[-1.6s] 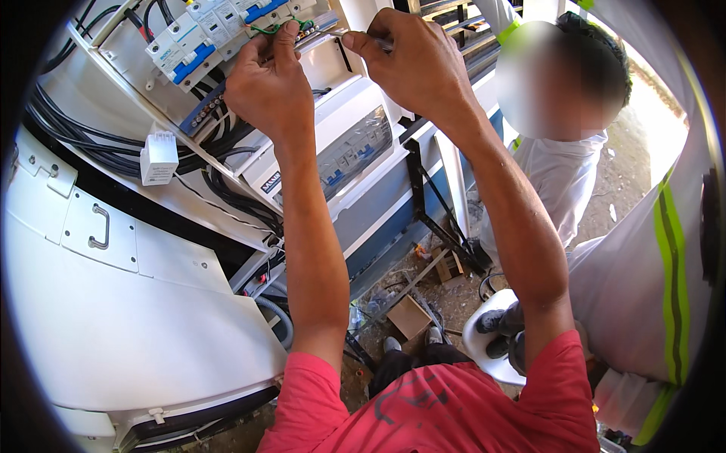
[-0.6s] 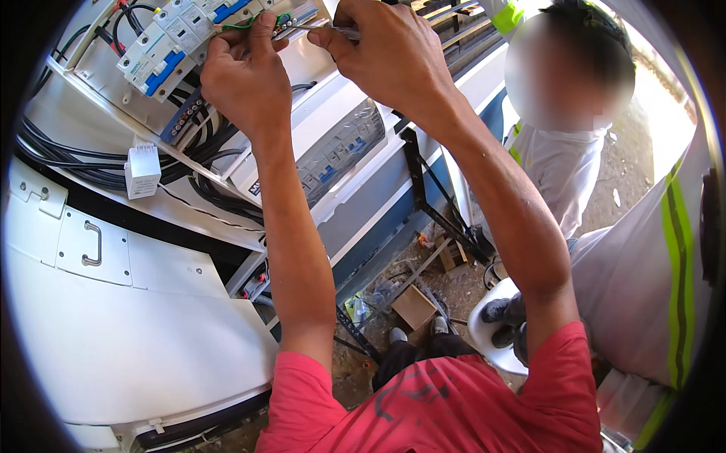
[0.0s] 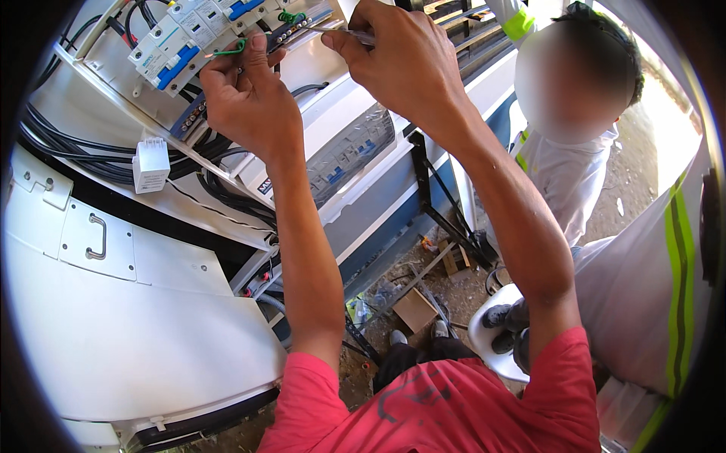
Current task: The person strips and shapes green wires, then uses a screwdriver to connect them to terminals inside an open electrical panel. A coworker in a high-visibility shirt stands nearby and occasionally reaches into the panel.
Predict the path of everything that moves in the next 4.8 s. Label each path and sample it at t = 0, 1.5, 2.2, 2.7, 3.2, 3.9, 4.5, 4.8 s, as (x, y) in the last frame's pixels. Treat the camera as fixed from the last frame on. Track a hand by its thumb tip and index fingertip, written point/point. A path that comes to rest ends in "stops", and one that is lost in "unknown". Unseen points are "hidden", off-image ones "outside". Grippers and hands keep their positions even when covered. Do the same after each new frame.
clear-handled screwdriver: (352, 35) (339, 35) (309, 35) (319, 30) (324, 29) (332, 34) (322, 33) (331, 35)
coiled green wire: (239, 46) (260, 29) (261, 23) (263, 23) (275, 19) (262, 16) (274, 5) (272, 8)
left hand: (261, 32)/(249, 47) (281, 24)/(264, 36) (286, 20)/(268, 31) (283, 19)/(271, 29) (290, 19)/(279, 27) (287, 10)/(271, 30) (293, 11)/(275, 13) (290, 14)/(270, 17)
right hand: (336, 32)/(366, 33) (327, 31)/(357, 34) (325, 48)/(330, 35) (334, 30)/(333, 17) (319, 39)/(344, 37) (322, 43)/(345, 36) (350, 31)/(338, 18) (336, 54)/(344, 35)

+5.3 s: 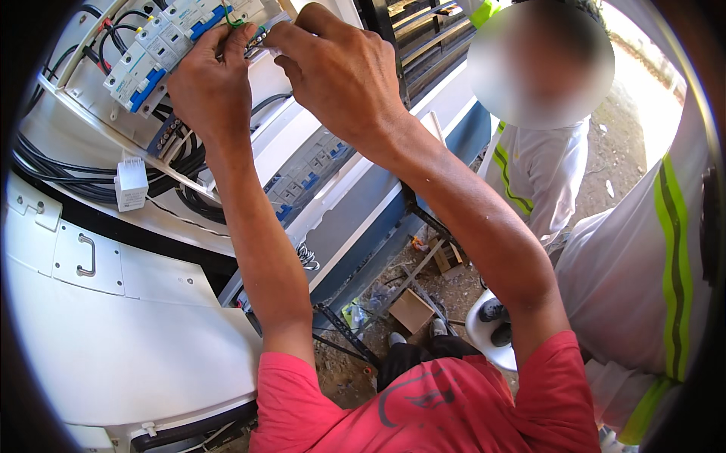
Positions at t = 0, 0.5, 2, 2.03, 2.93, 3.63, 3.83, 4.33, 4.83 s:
clear-handled screwdriver: (272, 50) (278, 46) (294, 156) (299, 159) (312, 88) (334, 55) (333, 57) (331, 62) (327, 52)
coiled green wire: (235, 23) (234, 25) (231, 208) (234, 210) (231, 130) (224, 53) (220, 50) (227, 44) (239, 28)
left hand: (250, 27)/(234, 30) (251, 24)/(240, 33) (226, 211)/(240, 194) (227, 215)/(244, 198) (259, 114)/(250, 115) (241, 47)/(231, 49) (238, 42)/(227, 49) (232, 51)/(231, 52) (238, 41)/(237, 35)
right hand: (289, 58)/(285, 37) (288, 55)/(288, 37) (275, 180)/(292, 183) (278, 184)/(294, 187) (281, 105)/(286, 129) (335, 58)/(336, 66) (340, 60)/(339, 71) (337, 65)/(335, 75) (318, 56)/(325, 65)

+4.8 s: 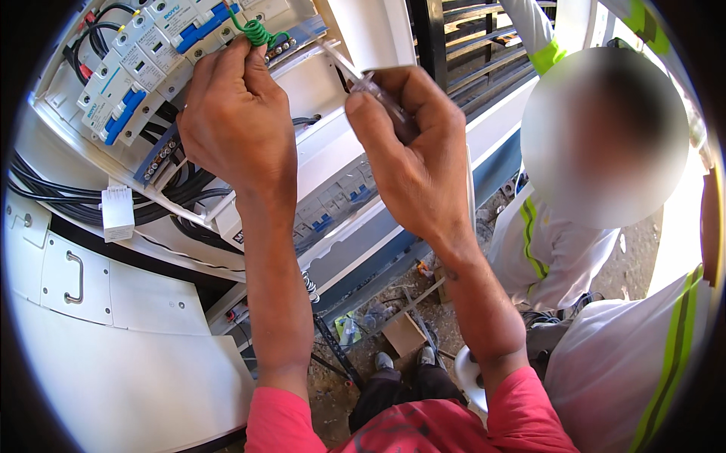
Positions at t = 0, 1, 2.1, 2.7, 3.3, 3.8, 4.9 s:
clear-handled screwdriver: (365, 86) (285, 1) (288, 20) (328, 87) (321, 83) (296, 65) (304, 63)
coiled green wire: (255, 32) (267, 39) (264, 30) (259, 25) (261, 25) (271, 27) (276, 24)
left hand: (253, 49)/(253, 41) (288, 67)/(264, 55) (263, 47)/(258, 43) (263, 44)/(251, 46) (262, 44)/(253, 44) (271, 43)/(258, 42) (270, 40)/(262, 38)
right hand: (352, 94)/(360, 101) (267, 17)/(283, 16) (261, 34)/(283, 24) (333, 100)/(355, 84) (331, 97)/(335, 83) (328, 91)/(331, 69) (313, 72)/(351, 87)

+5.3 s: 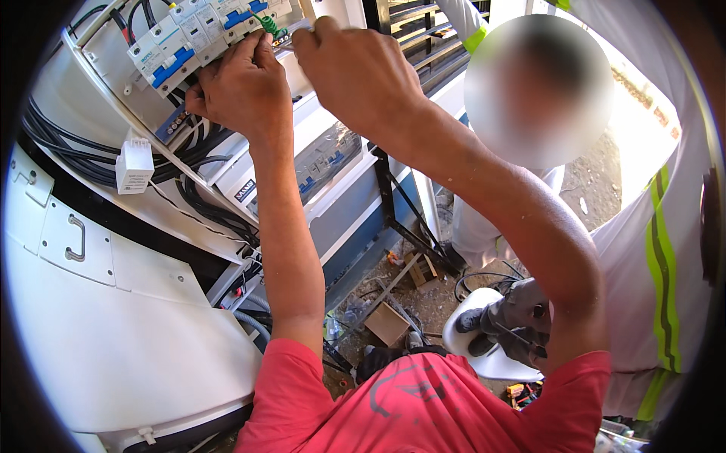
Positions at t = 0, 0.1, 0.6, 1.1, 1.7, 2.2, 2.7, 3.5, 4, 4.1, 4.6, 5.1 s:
clear-handled screwdriver: (289, 45) (290, 45) (297, 41) (295, 43) (307, 24) (293, 30) (256, 77) (288, 49) (274, 63) (278, 62) (269, 61) (259, 67)
coiled green wire: (268, 24) (270, 25) (268, 25) (272, 23) (272, 23) hidden hidden (239, 53) (234, 57) (236, 56) hidden hidden
left hand: (266, 38)/(259, 36) (268, 37)/(259, 35) (264, 38)/(262, 34) (265, 35)/(262, 30) (268, 169)/(262, 166) (224, 186)/(220, 182) (221, 165)/(217, 163) (232, 76)/(231, 84) (222, 68)/(220, 75) (227, 73)/(219, 81) (222, 62)/(220, 66) (223, 71)/(219, 73)
right hand: (310, 58)/(321, 49) (309, 64)/(321, 49) (309, 65)/(317, 63) (302, 53)/(320, 60) (275, 34)/(294, 33) (265, 29)/(287, 15) (255, 71)/(239, 55) (263, 44)/(262, 33) (264, 53)/(243, 40) (268, 50)/(246, 37) (261, 58)/(240, 46) (250, 67)/(235, 46)

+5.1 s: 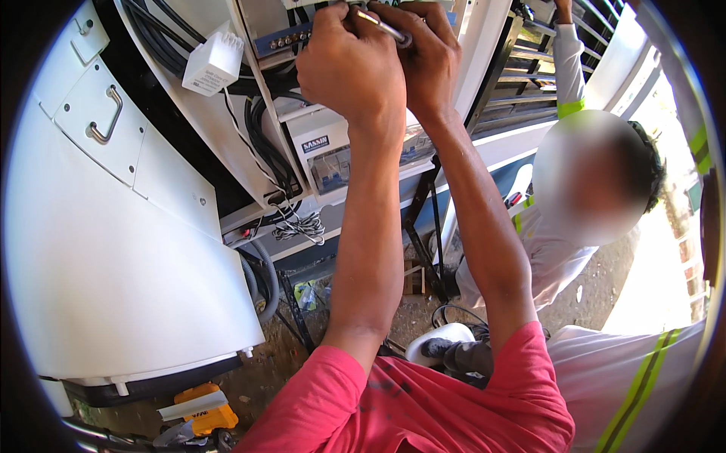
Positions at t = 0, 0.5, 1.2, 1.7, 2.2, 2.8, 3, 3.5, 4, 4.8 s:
clear-handled screwdriver: (391, 32) hidden hidden hidden (460, 51) (422, 31) (414, 28) (403, 9) (386, 4) outside
left hand: (353, 16)/(346, 16) (365, 9)/(352, 11) (373, 30)/(360, 16) (360, 17)/(359, 14) (374, 28)/(352, 5) (373, 30)/(358, 7) (377, 33)/(359, 7) (388, 44)/(363, 10) (390, 39)/(364, 4) (396, 39)/(363, 5)
right hand: (381, 27)/outside (393, 21)/outside (398, 27)/(388, 1) (397, 34)/(382, 3) (431, 47)/(450, 39) (426, 48)/(434, 27) (423, 46)/(424, 26) (415, 24)/(431, 26) (409, 34)/(423, 18) (405, 20)/outside

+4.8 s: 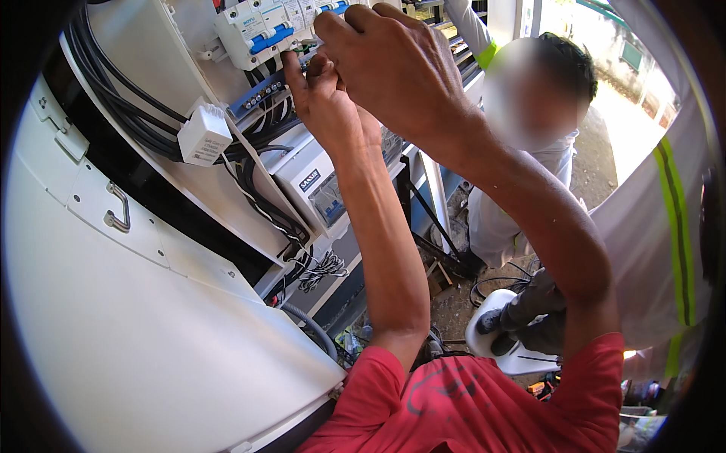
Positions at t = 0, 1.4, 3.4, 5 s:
clear-handled screwdriver: (314, 40) (315, 40) (306, 46) (451, 324)
left hand: (335, 67)/(292, 52) (330, 65)/(288, 51) (327, 55)/(293, 49) (289, 55)/(297, 62)
right hand: (342, 47)/(337, 21) (332, 43)/(344, 28) (321, 67)/(339, 60) (448, 325)/(458, 331)

